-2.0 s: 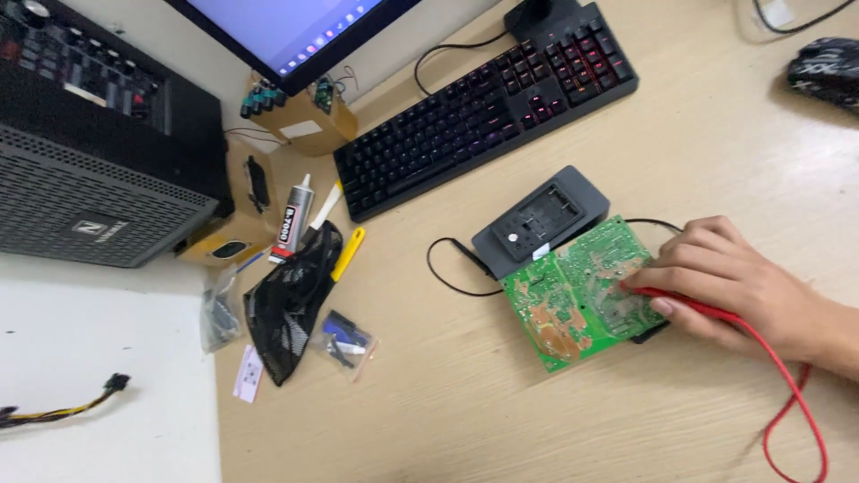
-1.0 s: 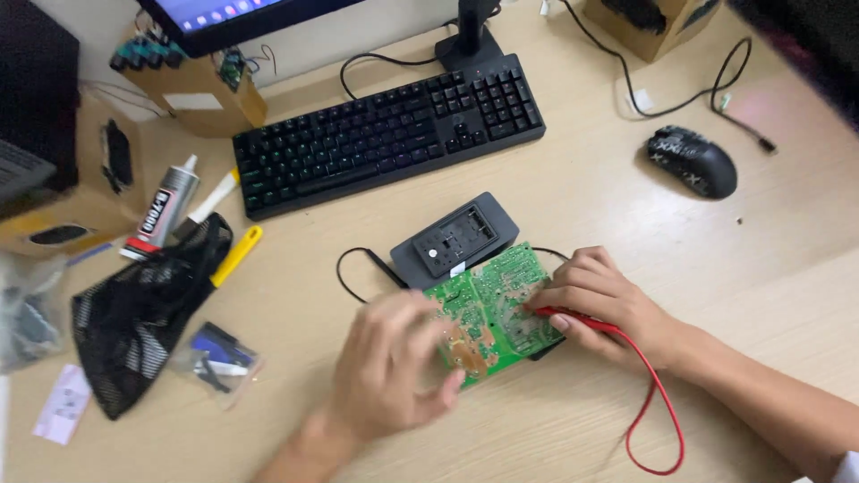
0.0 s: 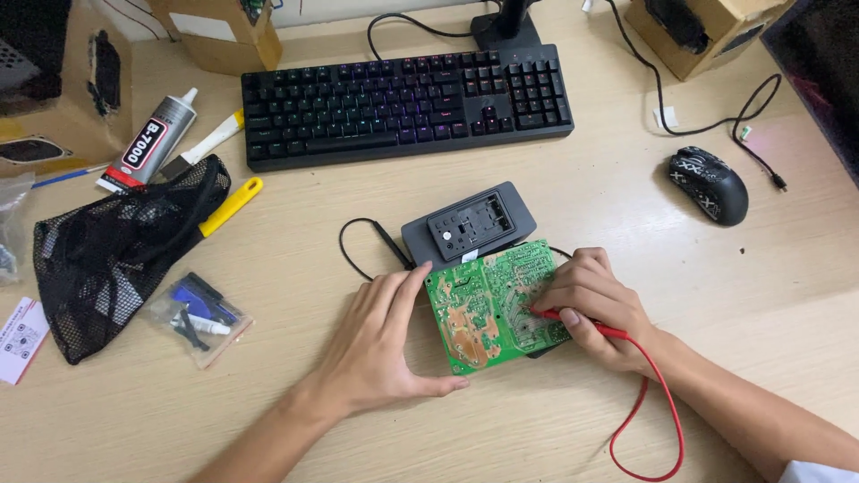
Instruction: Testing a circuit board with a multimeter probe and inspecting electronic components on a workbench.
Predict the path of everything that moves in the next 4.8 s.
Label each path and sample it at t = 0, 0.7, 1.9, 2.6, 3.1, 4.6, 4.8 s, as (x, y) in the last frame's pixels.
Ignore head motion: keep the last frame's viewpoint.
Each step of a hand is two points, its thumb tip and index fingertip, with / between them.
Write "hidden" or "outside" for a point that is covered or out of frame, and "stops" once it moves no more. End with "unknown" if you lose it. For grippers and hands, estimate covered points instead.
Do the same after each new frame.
red multimeter probe: (581, 323) (580, 318) (580, 314) (580, 303) (586, 301) (585, 293) (584, 294)
right hand: (567, 315)/(537, 309) (570, 310)/(541, 304) (570, 301)/(548, 303) (570, 289)/(548, 289) (573, 289)/(553, 288) (574, 276)/(552, 280) (576, 277)/(549, 281)

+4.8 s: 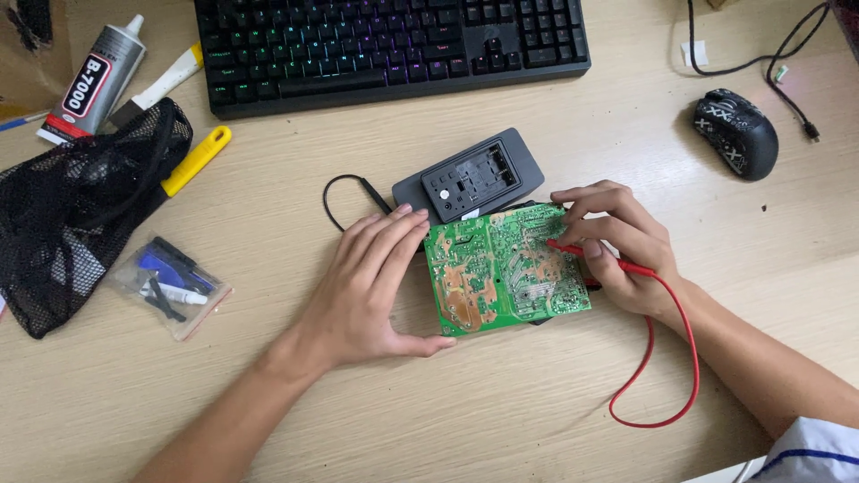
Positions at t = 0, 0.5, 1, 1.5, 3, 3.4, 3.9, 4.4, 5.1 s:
red multimeter probe: (601, 259) (605, 258) (608, 255) (613, 255) (595, 251) (597, 246) (606, 243) (611, 241) (615, 237)
right hand: (594, 241)/(562, 244) (597, 239)/(566, 246) (604, 234)/(570, 245) (608, 230)/(573, 244) (585, 236)/(568, 239) (586, 228)/(557, 218) (593, 221)/(562, 219) (598, 219)/(565, 218) (604, 218)/(569, 217)

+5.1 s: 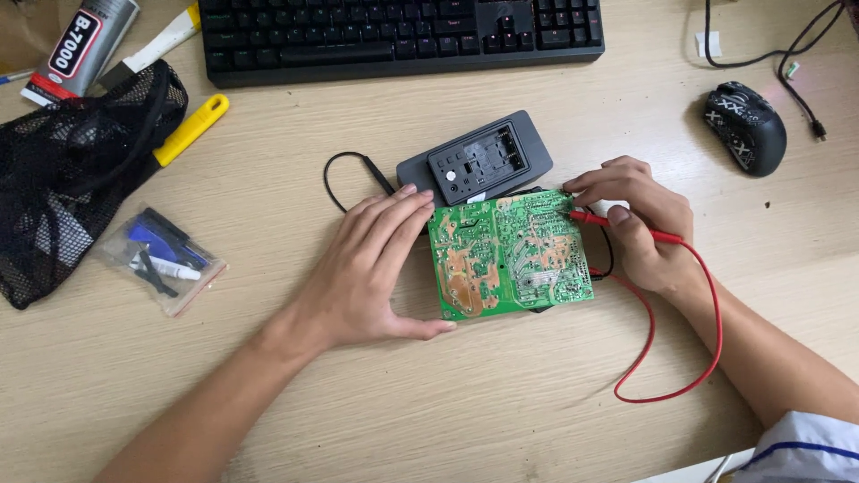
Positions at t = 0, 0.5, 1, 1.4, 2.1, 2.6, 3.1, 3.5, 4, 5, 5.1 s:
red multimeter probe: (624, 227) (628, 228) (631, 229) (607, 235) (610, 242) (602, 282) (578, 325) (575, 334) (576, 341) (627, 257) (628, 251)
right hand: (615, 206)/(577, 205) (619, 209)/(580, 208) (626, 206)/(594, 211) (580, 231)/(586, 223) (597, 237)/(576, 234) (586, 282)/(571, 271) (563, 325)/(547, 310) (560, 332)/(544, 317) (562, 343)/(545, 329) (615, 247)/(590, 269) (617, 242)/(591, 261)

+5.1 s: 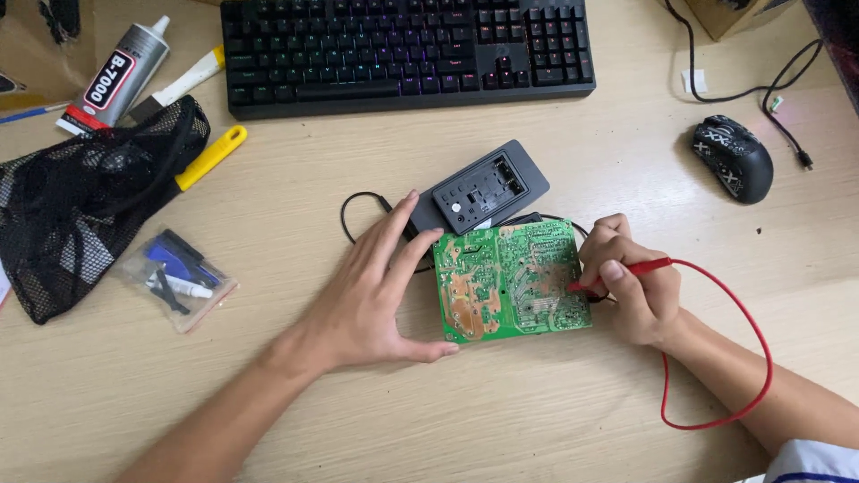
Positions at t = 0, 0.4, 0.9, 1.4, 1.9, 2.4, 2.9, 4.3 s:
red multimeter probe: (620, 274) (627, 248) (630, 259) (591, 283) (614, 281) (615, 276) (620, 279) (590, 265)
right hand: (609, 265)/(586, 283) (623, 233)/(597, 257) (619, 250)/(596, 258) (581, 282)/(559, 275) (600, 276)/(580, 277) (603, 269)/(580, 274) (610, 273)/(587, 280) (576, 266)/(562, 255)

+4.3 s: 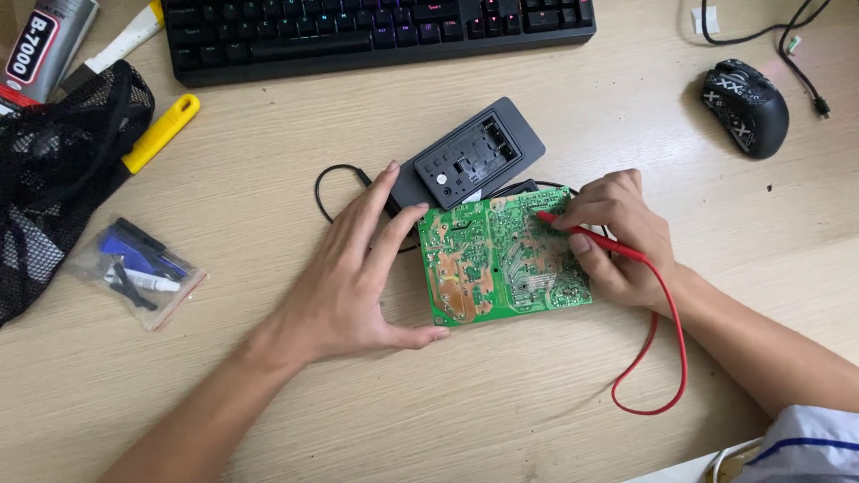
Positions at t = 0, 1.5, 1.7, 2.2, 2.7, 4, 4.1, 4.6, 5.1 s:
red multimeter probe: (592, 236) (604, 232) (605, 232) (607, 231) (611, 231) (597, 251) (595, 251) (599, 245) (606, 243)
right hand: (576, 238)/(560, 225) (588, 229)/(573, 222) (589, 228)/(576, 220) (592, 228)/(577, 222) (597, 227)/(581, 222) (583, 251)/(567, 242) (581, 250)/(564, 239) (585, 240)/(569, 235) (592, 238)/(576, 234)

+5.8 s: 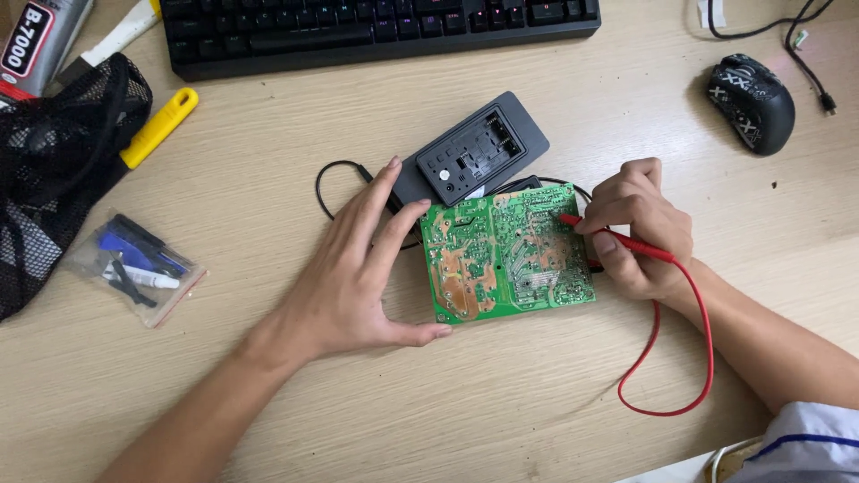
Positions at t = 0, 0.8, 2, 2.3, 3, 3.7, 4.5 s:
red multimeter probe: (616, 237) (622, 242) (610, 247) (619, 246) (634, 249) (636, 269) (627, 268)
right hand: (601, 232)/(585, 230) (607, 237)/(587, 234) (596, 243)/(580, 240) (606, 241)/(589, 239) (621, 245)/(601, 244) (620, 262)/(599, 266) (618, 255)/(598, 254)

